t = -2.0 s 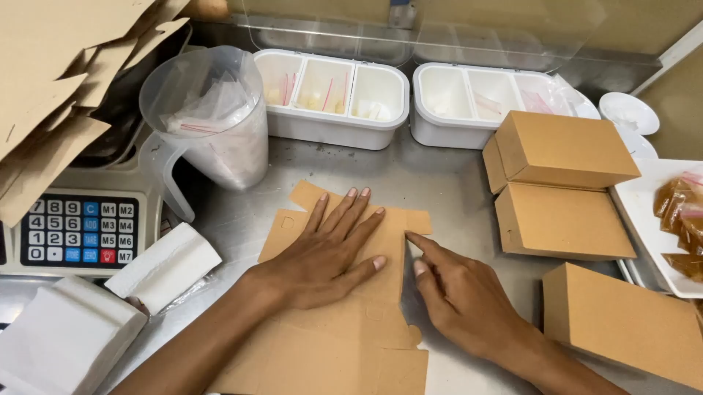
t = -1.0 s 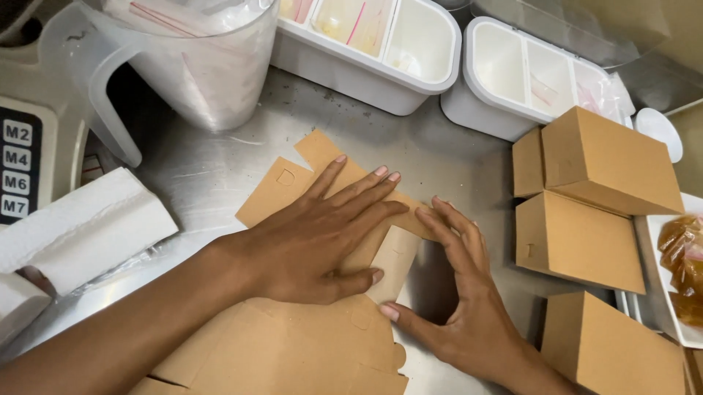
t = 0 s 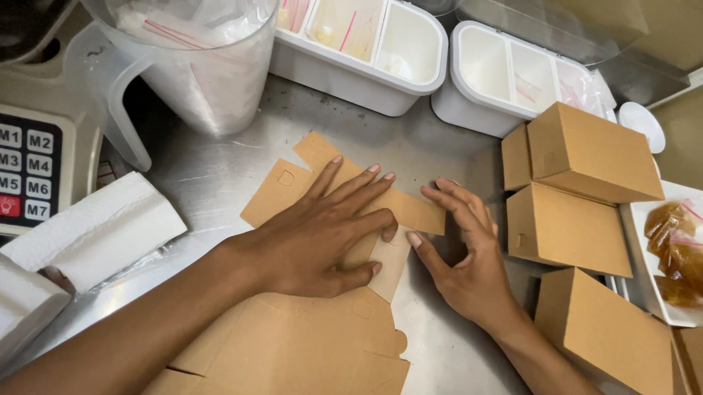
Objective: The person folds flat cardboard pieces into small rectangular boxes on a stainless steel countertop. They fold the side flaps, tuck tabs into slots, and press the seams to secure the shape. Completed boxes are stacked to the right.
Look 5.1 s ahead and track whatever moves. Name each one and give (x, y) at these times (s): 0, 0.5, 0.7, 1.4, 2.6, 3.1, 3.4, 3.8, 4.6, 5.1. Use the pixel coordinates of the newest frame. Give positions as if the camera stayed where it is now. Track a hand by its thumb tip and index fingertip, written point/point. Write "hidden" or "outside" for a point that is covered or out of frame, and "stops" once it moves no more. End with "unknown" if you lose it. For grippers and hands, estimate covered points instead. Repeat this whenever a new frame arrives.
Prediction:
right hand: (412, 237)/(423, 191) (402, 266)/(418, 195) (389, 292)/(410, 200) (406, 258)/(413, 202) (394, 287)/(399, 215) (393, 290)/(398, 214) (398, 271)/(402, 212) (410, 250)/(410, 206) (389, 295)/(402, 210) (392, 300)/(401, 212)

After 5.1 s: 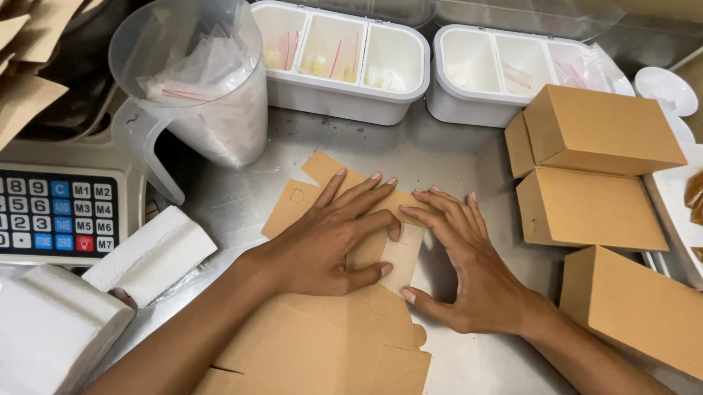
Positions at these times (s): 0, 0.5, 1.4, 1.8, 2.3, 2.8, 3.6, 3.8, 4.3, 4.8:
left hand: (387, 273)/(392, 245) (387, 271)/(390, 245) (387, 252)/(375, 251) (369, 252)/(379, 244) (391, 263)/(391, 243) (391, 263)/(392, 240) (391, 261)/(391, 239) (393, 262)/(390, 240) (390, 264)/(390, 241) (387, 276)/(398, 245)
right hand: (402, 296)/(400, 212) (409, 278)/(403, 209) (424, 230)/(425, 189) (427, 227)/(428, 187) (426, 233)/(426, 188) (401, 298)/(396, 212) (411, 261)/(406, 203) (413, 252)/(407, 202) (422, 232)/(414, 196) (429, 230)/(418, 196)

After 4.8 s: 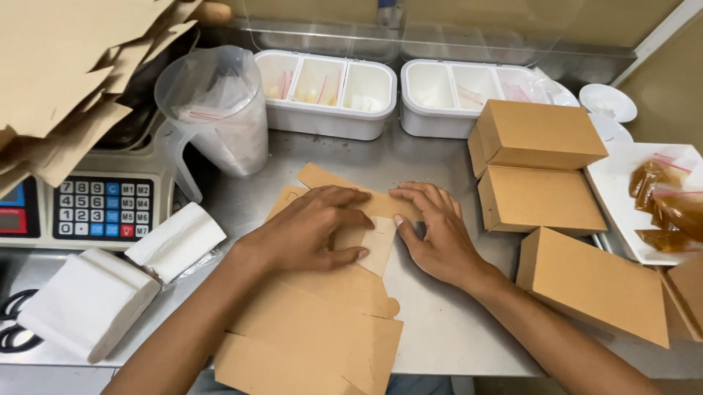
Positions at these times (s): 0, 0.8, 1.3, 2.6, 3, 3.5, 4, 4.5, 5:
flat brown cardboard box blank: (317, 281) (319, 283) (315, 281) (312, 278) (311, 282) (339, 284) (353, 274) (332, 254) (330, 255)
left hand: (360, 253)/(371, 230) (361, 246)/(369, 232) (356, 249)/(364, 233) (294, 229)/(290, 180) (291, 220)/(307, 168) (360, 220)/(386, 215) (367, 222)/(379, 200) (356, 235)/(351, 221) (369, 269)/(371, 205)
right hand: (399, 219)/(389, 192) (385, 271)/(374, 206) (389, 243)/(375, 200) (402, 224)/(385, 196) (418, 237)/(390, 203) (429, 222)/(406, 187) (415, 217)/(414, 213) (403, 251)/(412, 251) (399, 292)/(396, 289)

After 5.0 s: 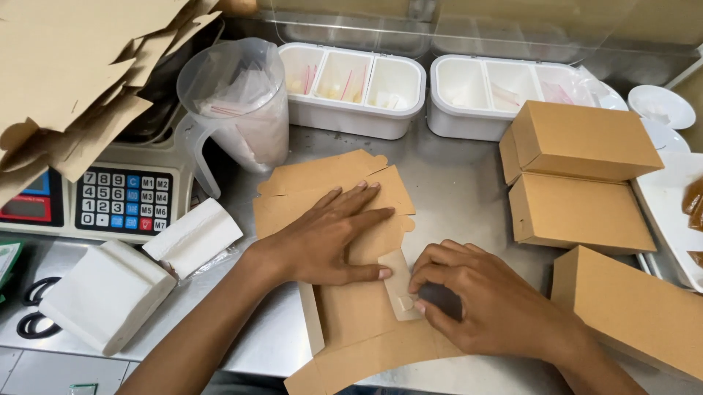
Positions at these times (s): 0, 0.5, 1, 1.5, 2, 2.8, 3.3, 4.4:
left hand: (388, 278)/(392, 210) (383, 282)/(382, 193) stops
right hand: (419, 305)/(416, 301) (421, 311)/(401, 244) (418, 303)/(400, 231) (409, 275)/(403, 216) (404, 253)/(408, 204) (413, 298)/(408, 221) (417, 305)/(407, 223) (407, 270)/(412, 209)

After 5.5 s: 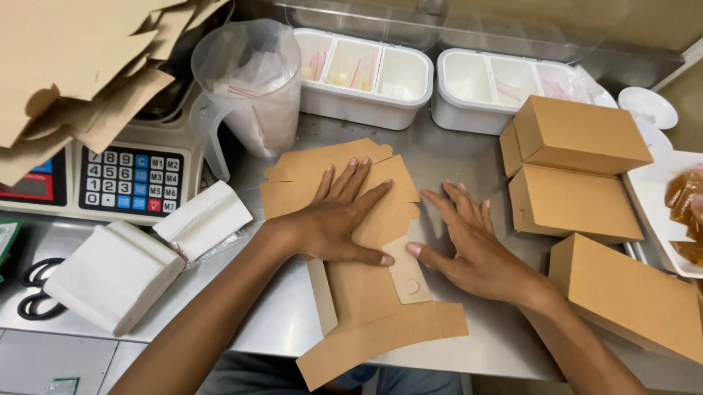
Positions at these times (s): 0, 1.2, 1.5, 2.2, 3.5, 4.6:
flat brown cardboard box blank: (354, 248) (354, 241) (358, 245) (377, 275) (379, 304) (377, 285)
left hand: (391, 265)/(391, 181) (392, 264)/(393, 181) (382, 251)/(390, 185) (290, 321)/(299, 312) (375, 260)/(350, 234) (347, 246)/(354, 225)
right hand: (413, 248)/(418, 193) (418, 253)/(416, 205) (450, 260)/(383, 243) (512, 275)/(467, 265) (445, 270)/(432, 243) (434, 240)/(432, 217)

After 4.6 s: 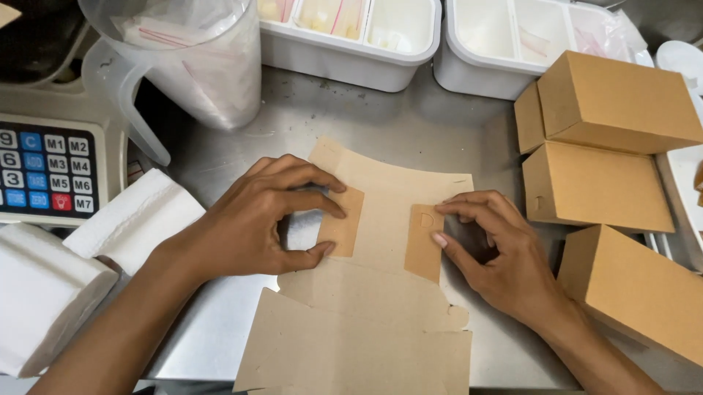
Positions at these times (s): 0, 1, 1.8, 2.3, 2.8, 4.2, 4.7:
flat brown cardboard box blank: (368, 296) (381, 329) (395, 326) (396, 319) (396, 307) (392, 297) (400, 299)
left hand: (332, 251)/(341, 223) (411, 385)/(408, 337) (419, 372)/(449, 327) (427, 361)/(435, 318) (442, 342)/(409, 309) (437, 307)/(425, 301) (443, 317)/(450, 307)
right hand: (438, 238)/(436, 210) (501, 349)/(477, 328) (494, 349)/(475, 334) (467, 337)/(475, 291) (451, 315)/(472, 242) (450, 270)/(466, 218) (452, 263)/(470, 221)

